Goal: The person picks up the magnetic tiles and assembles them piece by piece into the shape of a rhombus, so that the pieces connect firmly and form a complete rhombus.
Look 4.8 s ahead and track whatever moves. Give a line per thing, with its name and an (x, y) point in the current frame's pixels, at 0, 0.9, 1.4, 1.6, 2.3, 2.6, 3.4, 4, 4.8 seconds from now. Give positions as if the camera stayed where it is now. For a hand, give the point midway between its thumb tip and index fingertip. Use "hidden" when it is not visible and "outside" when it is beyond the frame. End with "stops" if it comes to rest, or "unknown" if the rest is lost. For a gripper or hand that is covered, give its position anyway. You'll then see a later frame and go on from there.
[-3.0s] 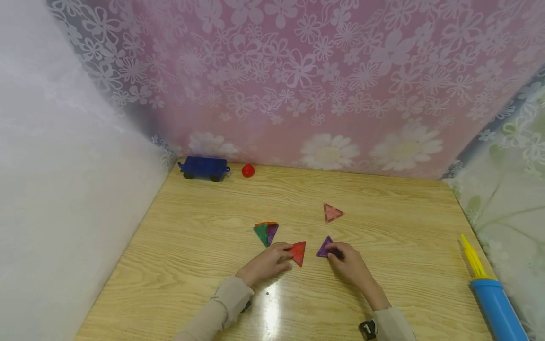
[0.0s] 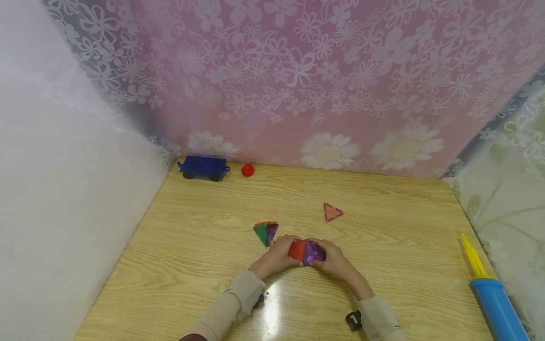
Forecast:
pink triangular magnetic tile: (331, 212) (331, 212) (331, 212) (331, 212) (331, 212) (331, 212) (329, 223) (328, 231) (328, 232)
right hand: (314, 250) (315, 253) (315, 253) (315, 253) (327, 230) (329, 226) (333, 234) (336, 236) (338, 229)

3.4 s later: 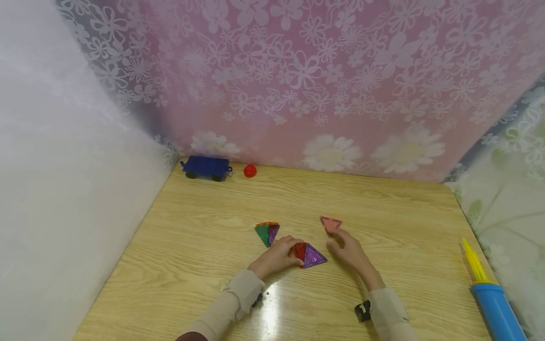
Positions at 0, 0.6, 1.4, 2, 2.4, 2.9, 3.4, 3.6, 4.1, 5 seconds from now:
pink triangular magnetic tile: (330, 224) (329, 232) (329, 233) (328, 236) (325, 241) (322, 243) (320, 244) stops
right hand: (334, 235) (338, 237) (339, 231) (337, 236) (333, 240) (331, 241) (326, 244) (325, 244) stops

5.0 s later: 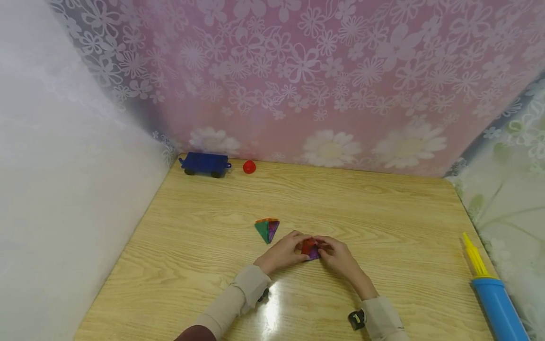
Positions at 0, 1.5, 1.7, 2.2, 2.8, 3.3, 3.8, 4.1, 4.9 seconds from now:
purple triangular magnetic tile: (313, 253) (306, 250) (305, 249) (305, 249) (304, 246) stops
green, purple and orange tile pyramid: (267, 228) (267, 228) (268, 229) (269, 230) (271, 231) (282, 237) (291, 241) stops
left hand: (316, 246) (302, 224) (294, 215) (273, 215) (278, 227) (289, 234) (298, 237) stops

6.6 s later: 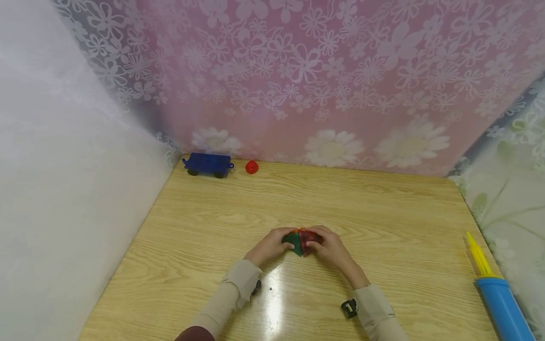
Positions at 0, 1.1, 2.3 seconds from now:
right hand: (312, 236) (313, 237) (329, 231)

